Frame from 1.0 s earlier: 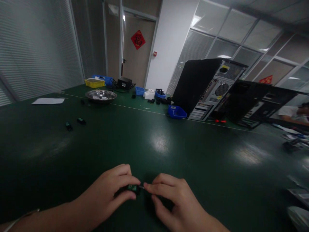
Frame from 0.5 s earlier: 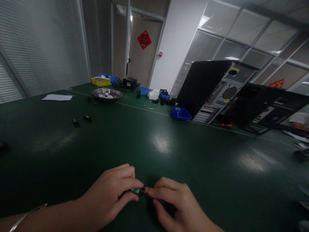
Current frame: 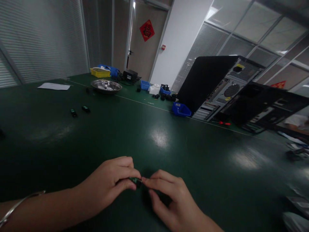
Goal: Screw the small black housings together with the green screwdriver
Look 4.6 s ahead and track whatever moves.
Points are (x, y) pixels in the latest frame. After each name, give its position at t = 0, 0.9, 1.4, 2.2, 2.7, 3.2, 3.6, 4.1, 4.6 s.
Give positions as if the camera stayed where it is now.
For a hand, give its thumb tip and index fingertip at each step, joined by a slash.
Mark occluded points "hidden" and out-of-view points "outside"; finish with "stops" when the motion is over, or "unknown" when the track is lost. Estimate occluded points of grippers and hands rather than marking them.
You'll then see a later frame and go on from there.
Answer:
small black housing: (135, 181) (132, 181) (138, 183) (140, 182) (140, 183) (137, 185) (134, 181) (132, 179) (126, 177)
green screwdriver: (157, 191) (163, 182) (160, 185) (160, 189) (167, 187) (184, 175) (190, 172) (179, 178) (147, 184)
left hand: (135, 183)/(141, 187) (129, 191)/(137, 181) (134, 181)/(141, 188) (126, 191)/(142, 188) (136, 193)/(142, 188) (128, 183)/(137, 192) (127, 181)/(131, 183) (121, 186)/(145, 178) (134, 189)/(132, 181)
right hand: (152, 194)/(138, 186) (159, 184)/(146, 174) (158, 189)/(145, 178) (157, 192)/(144, 181) (161, 191)/(148, 175) (181, 154)/(179, 166) (183, 155)/(183, 164) (174, 165)/(163, 171) (147, 192)/(138, 186)

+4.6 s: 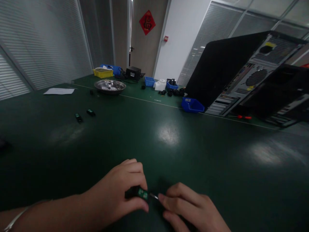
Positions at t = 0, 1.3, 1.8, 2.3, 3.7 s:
small black housing: (138, 193) (143, 209) (140, 206) (144, 206) (155, 175)
green screwdriver: (164, 203) hidden hidden (189, 195) (176, 181)
left hand: (149, 209)/(145, 198) (155, 227)/(156, 216) (145, 221)/(156, 194) (141, 223)/(152, 230) (154, 181)/(163, 179)

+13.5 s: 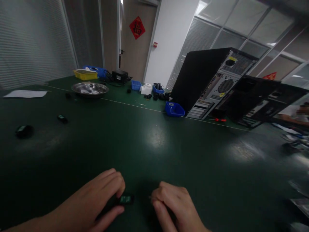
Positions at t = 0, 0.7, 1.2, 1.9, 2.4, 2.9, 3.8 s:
small black housing: (124, 200) (125, 199) (127, 198) (127, 196) (124, 193) (125, 193) (129, 194)
green screwdriver: (160, 204) (167, 196) (162, 199) (163, 206) (163, 211) (164, 213) (164, 204)
small green circuit board: (126, 199) (127, 198) (127, 198) (128, 196) (124, 193) (126, 193) (129, 193)
right hand: (154, 201)/(150, 210) (162, 199)/(156, 187) (156, 204)/(149, 193) (153, 209)/(146, 197) (154, 222)/(146, 204) (154, 218)/(145, 203) (158, 205)/(146, 196)

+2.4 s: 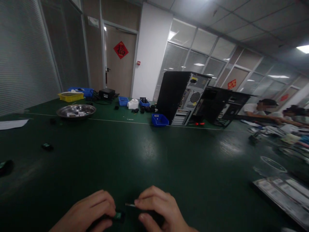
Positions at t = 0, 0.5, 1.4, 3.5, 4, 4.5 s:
green screwdriver: (147, 211) (148, 213) (149, 206) hidden hidden (168, 194)
right hand: (141, 222)/(134, 208) (141, 220)/(133, 208) (145, 210)/(134, 202) unknown

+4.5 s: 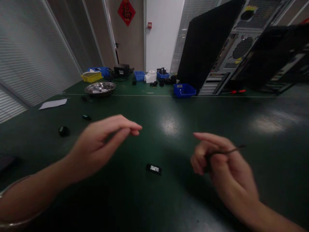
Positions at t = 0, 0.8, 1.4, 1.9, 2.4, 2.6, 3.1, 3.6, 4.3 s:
small black housing: (154, 169) (156, 174) (157, 175) (159, 177) (158, 178) (158, 176) (159, 182) (159, 183) (165, 192)
green screwdriver: (217, 156) (187, 164) (185, 172) (185, 172) (185, 170) (187, 165) (178, 163) stops
small green circuit board: (154, 168) (157, 170) (157, 171) (159, 170) (164, 187) (164, 187) (170, 183) (176, 179) (180, 170)
right hand: (211, 164)/(199, 147) (183, 167)/(170, 157) (183, 176)/(170, 168) (182, 175)/(169, 167) (184, 172)/(173, 164) (186, 166)/(174, 158) (171, 199)/(169, 191) (180, 182)/(176, 186) (183, 172)/(175, 168)

